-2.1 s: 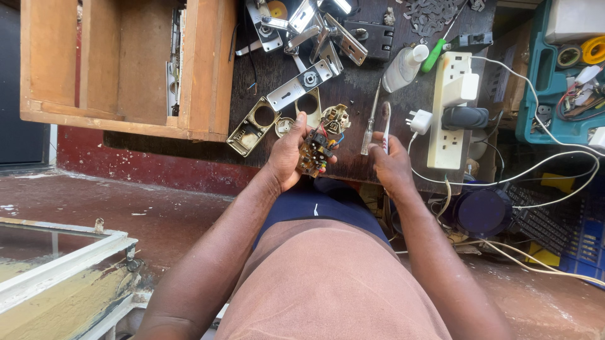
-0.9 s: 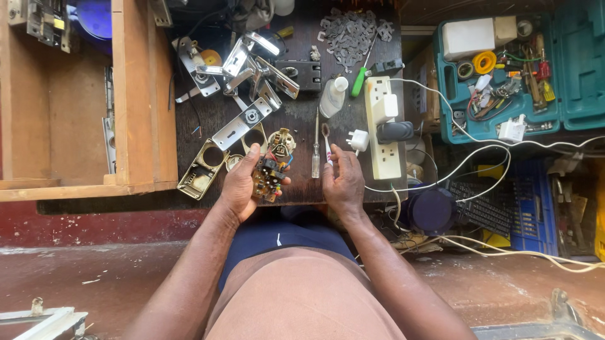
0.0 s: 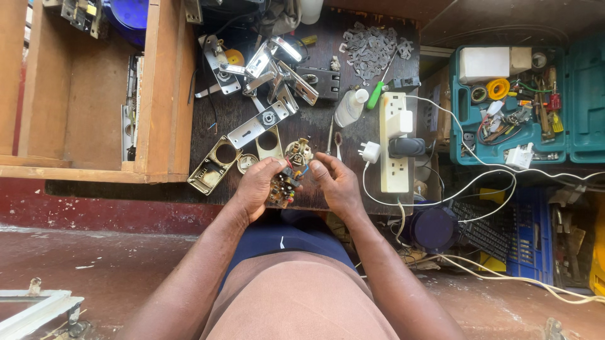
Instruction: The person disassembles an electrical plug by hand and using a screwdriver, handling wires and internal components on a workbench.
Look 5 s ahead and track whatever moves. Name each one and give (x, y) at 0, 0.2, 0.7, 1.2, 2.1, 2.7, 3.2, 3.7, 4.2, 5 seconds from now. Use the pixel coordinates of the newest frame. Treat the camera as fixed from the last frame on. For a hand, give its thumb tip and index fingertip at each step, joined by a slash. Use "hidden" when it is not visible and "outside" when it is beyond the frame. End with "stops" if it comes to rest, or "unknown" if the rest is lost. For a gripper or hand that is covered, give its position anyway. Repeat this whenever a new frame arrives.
left hand: (281, 161)/(291, 165) (287, 166)/(294, 172) (291, 169)/(293, 167) (292, 165)/(295, 165) (282, 155)/(293, 165) (294, 178)/(298, 174) (284, 178)/(293, 170) (291, 170)/(291, 177) (294, 168)/(291, 172) (289, 169)/(291, 171)
right hand: (316, 165)/(317, 157) (315, 158)/(308, 152) (309, 162)/(313, 154) (314, 157)/(311, 150) (308, 161)/(304, 156) (319, 147)/(315, 148) (311, 162)/(311, 166) (307, 169)/(305, 177) (304, 164)/(302, 174) (302, 166)/(303, 173)

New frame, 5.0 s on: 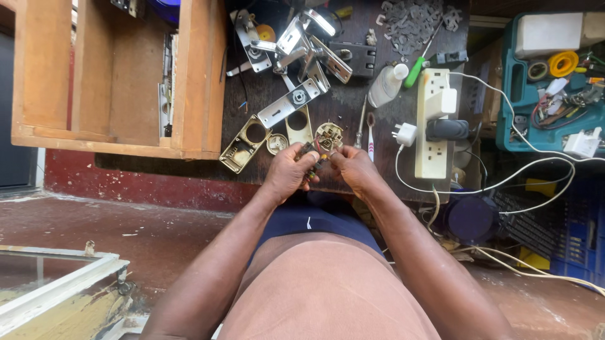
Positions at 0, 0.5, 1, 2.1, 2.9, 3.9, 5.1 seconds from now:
left hand: (315, 154)/(317, 156) (321, 148)/(312, 153) (317, 148)/(316, 149) (317, 148)/(319, 149) (318, 151)/(318, 153) (306, 136)/(309, 140) (312, 145)/(317, 146)
right hand: (328, 152)/(329, 159) (329, 149)/(330, 157) (331, 147)/(331, 155) (331, 145)/(327, 153) (328, 142)/(326, 149) (324, 145)/(322, 153) (325, 134)/(322, 140)

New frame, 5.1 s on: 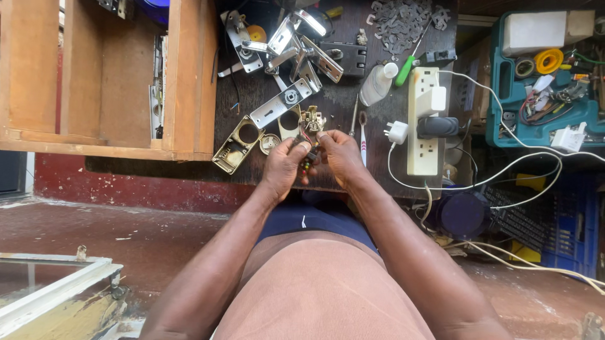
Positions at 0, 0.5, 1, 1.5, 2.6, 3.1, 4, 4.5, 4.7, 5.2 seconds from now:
left hand: (306, 145)/(311, 146) (298, 134)/(303, 137) (304, 135)/(304, 139) (306, 137)/(305, 138) (301, 139)/(301, 139) (308, 136)/(302, 135) (308, 137)/(303, 143) (310, 146)/(310, 148) (294, 135)/(297, 136) (296, 133)/(298, 137)

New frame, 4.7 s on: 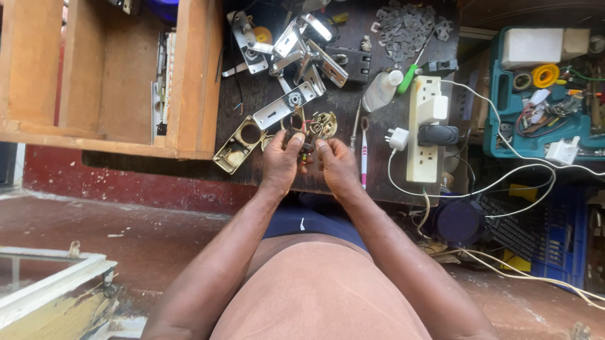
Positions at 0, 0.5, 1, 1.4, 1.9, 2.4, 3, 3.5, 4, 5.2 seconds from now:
circuit board with wired round plug connector: (310, 140) (312, 137) (315, 136) (312, 138) (315, 144) (314, 151) (314, 157) (314, 154) (312, 151) (311, 146)
left hand: (302, 134)/(305, 136) (304, 133)/(306, 136) (311, 135)/(313, 138) (307, 136)/(310, 140) (308, 142)/(314, 146) (307, 144)/(313, 152) (314, 148)/(310, 153) (314, 145)/(315, 148) (312, 146)/(314, 146) (312, 135)/(308, 140)
right hand: (319, 141)/(315, 150) (321, 138)/(319, 145) (323, 135)/(321, 142) (321, 138)/(318, 145) (339, 130)/(335, 137) (335, 141)/(336, 137) (324, 156)/(327, 155) (325, 148)/(326, 148) (326, 152)/(327, 150) (324, 144)/(326, 143)

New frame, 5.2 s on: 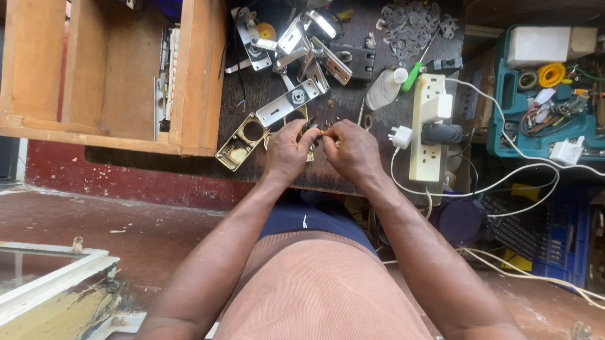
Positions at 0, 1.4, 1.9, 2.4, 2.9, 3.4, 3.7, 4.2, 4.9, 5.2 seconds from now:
left hand: (316, 130)/(311, 135) (320, 137)/(317, 131) (322, 135)/(318, 132) (325, 142)/(321, 137) (323, 151)/(320, 147) (321, 143)/(322, 143) (326, 154)/(320, 148) (327, 139)/(321, 139) (320, 139)/(315, 137) (317, 141)/(312, 139)
right hand: (327, 138)/(329, 138) (336, 134)/(334, 135) (333, 141)/(333, 140) (334, 145)/(334, 144) (330, 144)/(328, 142) (329, 149)/(331, 144) (329, 145)/(332, 140) (334, 148)/(336, 153) (329, 147)/(328, 146) (327, 147)/(326, 148)

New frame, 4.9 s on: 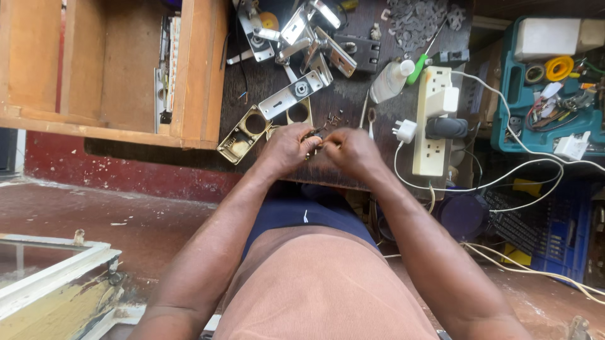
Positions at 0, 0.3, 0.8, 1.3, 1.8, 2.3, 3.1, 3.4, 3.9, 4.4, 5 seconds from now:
circuit board with wired round plug connector: (315, 144) (313, 146) (314, 147) (314, 149) (314, 147) (314, 149) (318, 156) (318, 155) (315, 150) stops
left hand: (320, 138)/(316, 136) (318, 140)/(312, 137) (318, 142)/(313, 145) (318, 143)/(319, 144) (318, 143)/(315, 141) (317, 145)/(320, 145) (320, 153)/(321, 151) (320, 150)/(319, 150) (319, 147)/(316, 150) (319, 149)/(317, 148) (316, 140)/(313, 138)

